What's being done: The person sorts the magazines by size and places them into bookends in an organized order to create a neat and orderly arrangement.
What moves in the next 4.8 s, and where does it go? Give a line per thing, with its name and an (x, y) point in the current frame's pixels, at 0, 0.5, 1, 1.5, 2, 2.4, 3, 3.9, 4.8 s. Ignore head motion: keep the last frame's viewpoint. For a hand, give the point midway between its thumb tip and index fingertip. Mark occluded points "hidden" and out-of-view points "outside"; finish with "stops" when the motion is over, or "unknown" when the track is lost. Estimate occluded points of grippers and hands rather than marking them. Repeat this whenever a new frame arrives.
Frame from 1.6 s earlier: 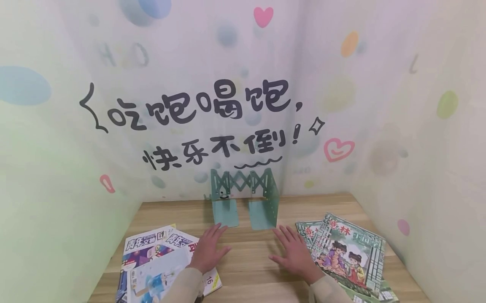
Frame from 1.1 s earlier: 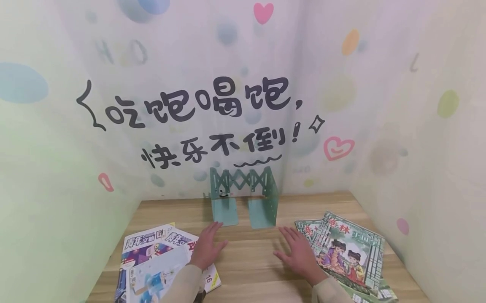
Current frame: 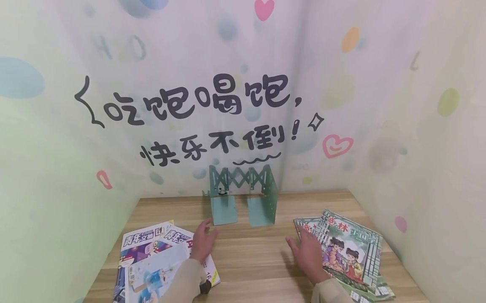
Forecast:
left hand: (214, 222) (213, 218) (213, 211) (211, 205) (210, 201) (210, 197) (211, 196) stops
right hand: (291, 230) (298, 232) (304, 238) (306, 241) (308, 241) (310, 241) (314, 242) (320, 238) (321, 238)

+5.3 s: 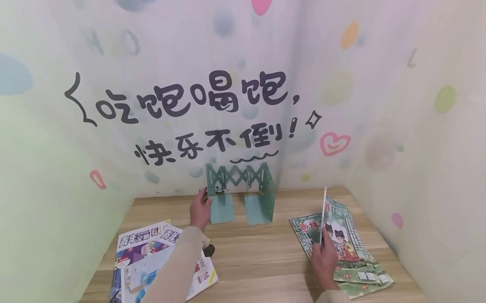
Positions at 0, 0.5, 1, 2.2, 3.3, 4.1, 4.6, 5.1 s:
green illustrated magazine: (339, 240) (337, 237) (332, 232) (318, 215) (310, 209) (300, 210) (293, 212) (285, 212)
right hand: (321, 235) (321, 235) (319, 234) (314, 229) (307, 228) (300, 231) (295, 233) (288, 235)

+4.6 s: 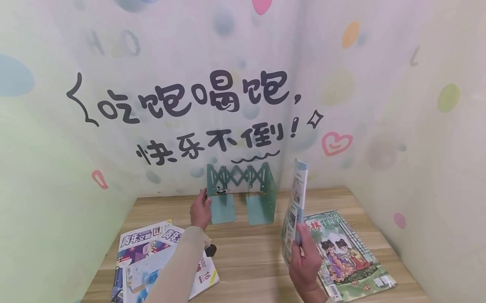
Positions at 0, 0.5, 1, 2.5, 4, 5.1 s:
green illustrated magazine: (294, 212) (286, 213) (282, 212) (269, 211) (260, 194) (264, 193)
right hand: (296, 233) (289, 235) (284, 235) (273, 236) (265, 213) (269, 212)

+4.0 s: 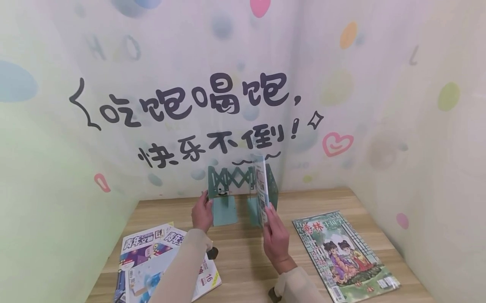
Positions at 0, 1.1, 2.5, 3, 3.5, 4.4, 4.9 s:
green illustrated magazine: (260, 195) (265, 194) (259, 210) (259, 210) (261, 207) (261, 193) (259, 188)

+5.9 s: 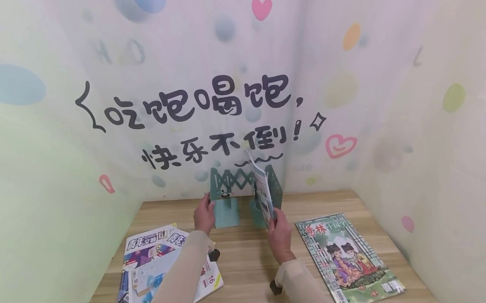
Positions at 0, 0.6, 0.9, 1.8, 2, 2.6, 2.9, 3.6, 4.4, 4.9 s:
green illustrated magazine: (262, 189) (268, 191) (272, 192) (262, 190) (261, 190) (258, 188) (256, 187) (255, 188) stops
right hand: (270, 213) (272, 217) (272, 219) (268, 217) (268, 216) (266, 213) (265, 214) (261, 217) stops

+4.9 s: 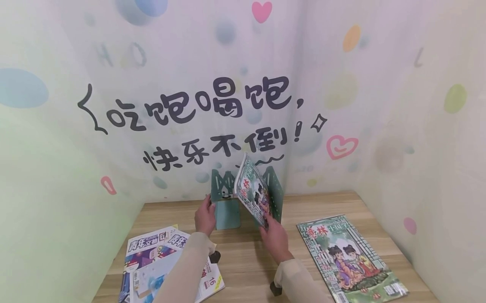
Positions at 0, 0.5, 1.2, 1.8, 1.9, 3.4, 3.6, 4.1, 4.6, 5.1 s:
right hand: (261, 219) (264, 222) (275, 225) (288, 228) (290, 229) (303, 239) (304, 240) (309, 242) stops

